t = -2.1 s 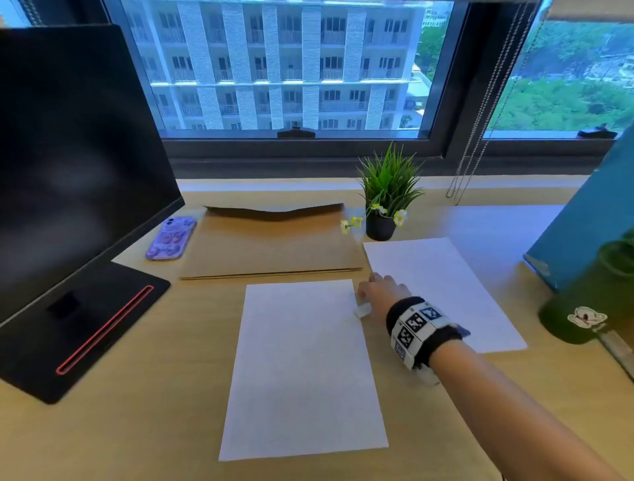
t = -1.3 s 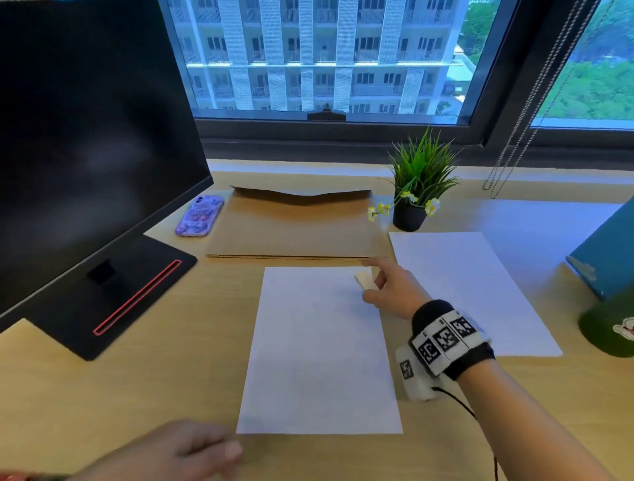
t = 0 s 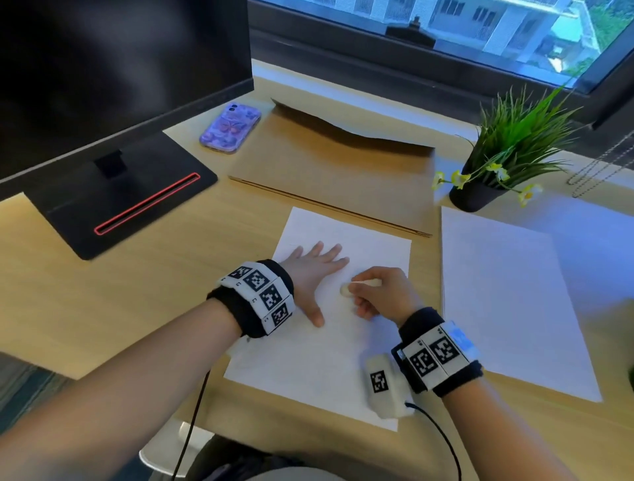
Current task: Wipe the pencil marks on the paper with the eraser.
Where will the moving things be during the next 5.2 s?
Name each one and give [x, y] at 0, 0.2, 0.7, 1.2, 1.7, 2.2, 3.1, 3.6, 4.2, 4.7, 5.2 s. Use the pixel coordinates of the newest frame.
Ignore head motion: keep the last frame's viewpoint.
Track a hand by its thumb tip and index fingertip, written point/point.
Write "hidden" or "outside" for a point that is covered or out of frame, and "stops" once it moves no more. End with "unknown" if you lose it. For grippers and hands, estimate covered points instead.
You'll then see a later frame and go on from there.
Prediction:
white eraser: [353, 289] [337, 316] [346, 299] [341, 348] [359, 318] [339, 351] [353, 324] [334, 350] [329, 335] [347, 322] [346, 332]
left hand: [318, 325]/[347, 254] [319, 326]/[345, 253] [320, 329]/[347, 258] [313, 370]/[350, 294] [315, 369]/[350, 288] [316, 367]/[349, 286] [311, 362]/[344, 279] stops
right hand: [347, 285]/[353, 285] [334, 312]/[344, 313] [342, 292]/[351, 297] [340, 338]/[341, 343] [359, 312]/[355, 313] [336, 345]/[330, 346] [354, 319]/[352, 317] [330, 347]/[329, 347] [326, 331]/[324, 329] [347, 318]/[345, 319] [345, 327]/[344, 324]

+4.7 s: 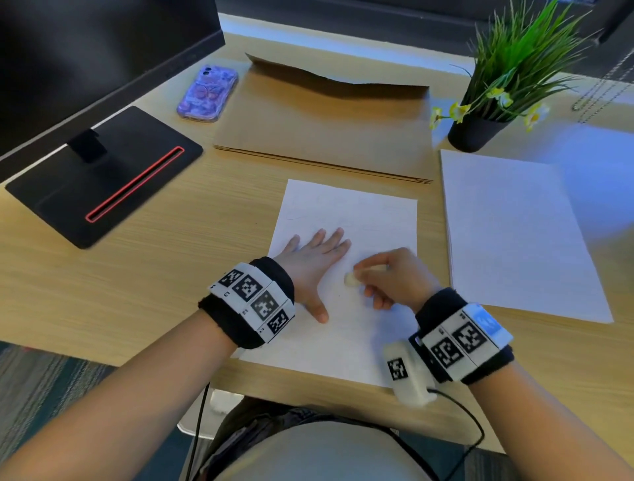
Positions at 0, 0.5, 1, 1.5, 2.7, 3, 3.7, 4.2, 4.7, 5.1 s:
white eraser: [355, 278] [355, 287] [356, 299] [370, 278] [362, 305] [373, 284] [366, 278] [345, 293] [331, 275] [334, 267]
white paper sheet with pencil marks: [339, 276] [340, 277] [339, 277] [340, 277] [340, 278] [341, 278] [341, 279] [331, 280] [317, 272] [315, 261]
left hand: [323, 320]/[348, 237] [323, 321]/[348, 237] [323, 322]/[348, 238] [324, 321]/[347, 237] [324, 323]/[348, 238] [325, 322]/[348, 238] [324, 323]/[350, 238] [312, 324]/[338, 239] [303, 313]/[323, 229] [303, 300]/[322, 220]
right hand: [355, 274]/[352, 275] [353, 282]/[352, 280] [352, 294]/[353, 293] [369, 271]/[367, 271] [359, 300]/[357, 300] [371, 280]/[370, 279] [365, 276]/[364, 274] [340, 289]/[341, 289] [329, 272]/[324, 270] [330, 264]/[326, 261]

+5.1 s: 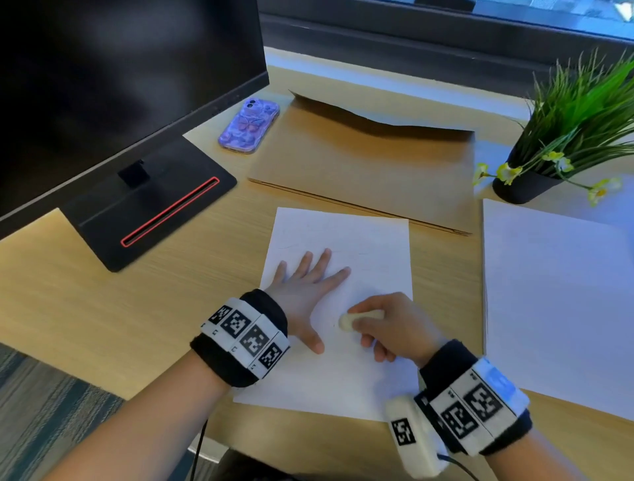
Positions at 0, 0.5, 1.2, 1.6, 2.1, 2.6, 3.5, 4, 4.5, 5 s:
white eraser: [354, 319] [357, 315] [354, 322] [349, 323] [346, 296] [350, 283] [345, 303] [346, 313] [353, 286] [342, 285]
left hand: [318, 350]/[346, 265] [334, 338]/[350, 267] [333, 343]/[347, 261] [336, 342]/[343, 256] [338, 340]/[340, 255] stops
right hand: [350, 316]/[346, 311] [352, 310]/[347, 306] [353, 317]/[347, 311] [348, 317]/[342, 312] [347, 288]/[342, 284] [348, 277]/[346, 271] [345, 298]/[338, 292] [342, 308]/[338, 304] [348, 281]/[346, 277] [341, 279]/[337, 276]

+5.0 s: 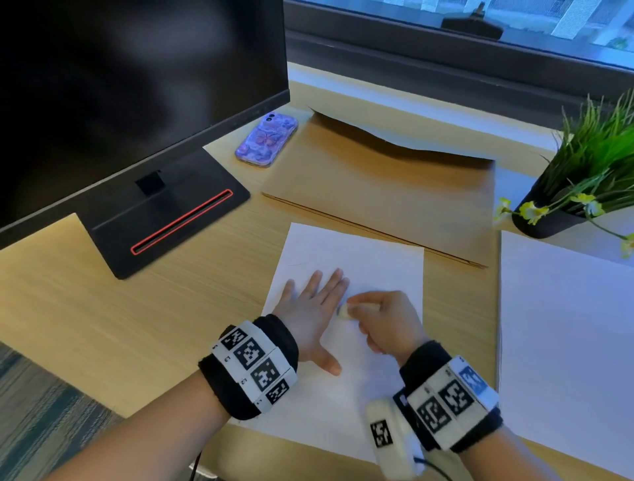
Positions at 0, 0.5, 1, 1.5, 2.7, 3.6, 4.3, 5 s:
white eraser: [349, 310] [339, 326] [345, 292] [346, 317] [342, 343] [355, 330] [359, 354] [371, 309]
right hand: [348, 304]/[344, 300] [341, 319]/[334, 315] [351, 284]/[346, 281] [350, 313]/[346, 313] [341, 337]/[340, 337] [363, 321]/[360, 323] [356, 351]/[360, 352] [373, 304]/[371, 307]

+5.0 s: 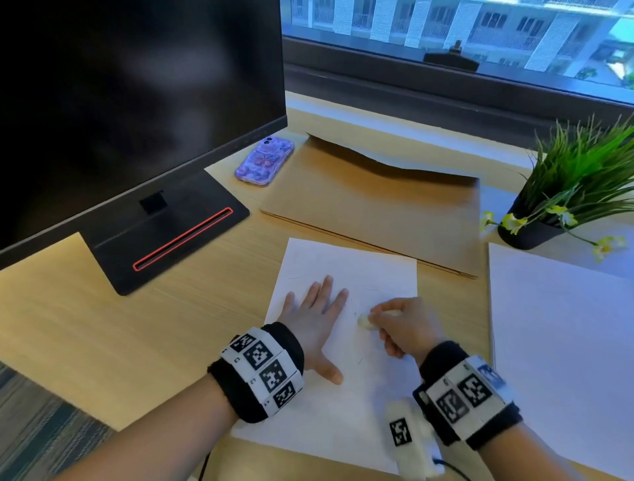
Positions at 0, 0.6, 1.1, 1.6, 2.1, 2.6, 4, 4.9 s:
white eraser: [369, 320] [366, 348] [375, 326] [376, 331] [355, 372] [361, 391] [379, 354] [362, 409]
left hand: [337, 378]/[344, 286] [338, 378]/[343, 286] [343, 375]/[356, 300] [330, 408]/[354, 299] stops
right hand: [370, 315]/[369, 319] [368, 335]/[364, 334] [374, 319]/[372, 315] [375, 328]/[369, 320] [353, 374]/[344, 360] [361, 388]/[351, 382] [375, 352]/[374, 350] [358, 408]/[353, 403]

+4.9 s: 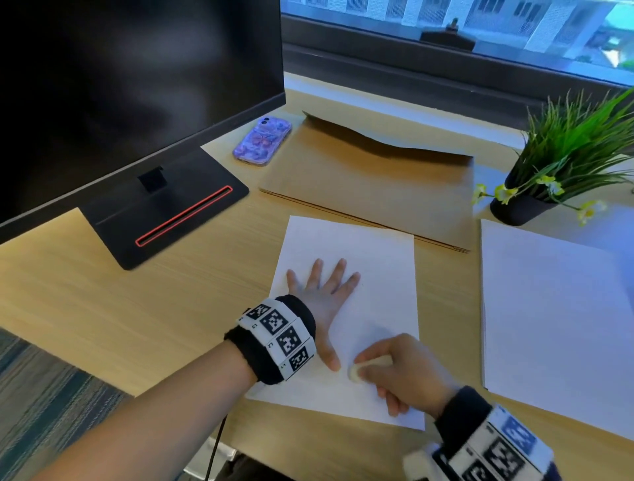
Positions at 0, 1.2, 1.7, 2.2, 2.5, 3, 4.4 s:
white eraser: [361, 370] [363, 333] [346, 333] [343, 374] [341, 358] [346, 374] [348, 367]
left hand: [330, 370]/[354, 273] [334, 356]/[351, 280] [320, 374]/[348, 280] stops
right hand: [357, 369]/[352, 365] [362, 328]/[360, 327] [346, 326]/[343, 322] [342, 369]/[341, 367] [339, 356]/[341, 355] [345, 363]/[344, 367] [346, 364]/[347, 364]

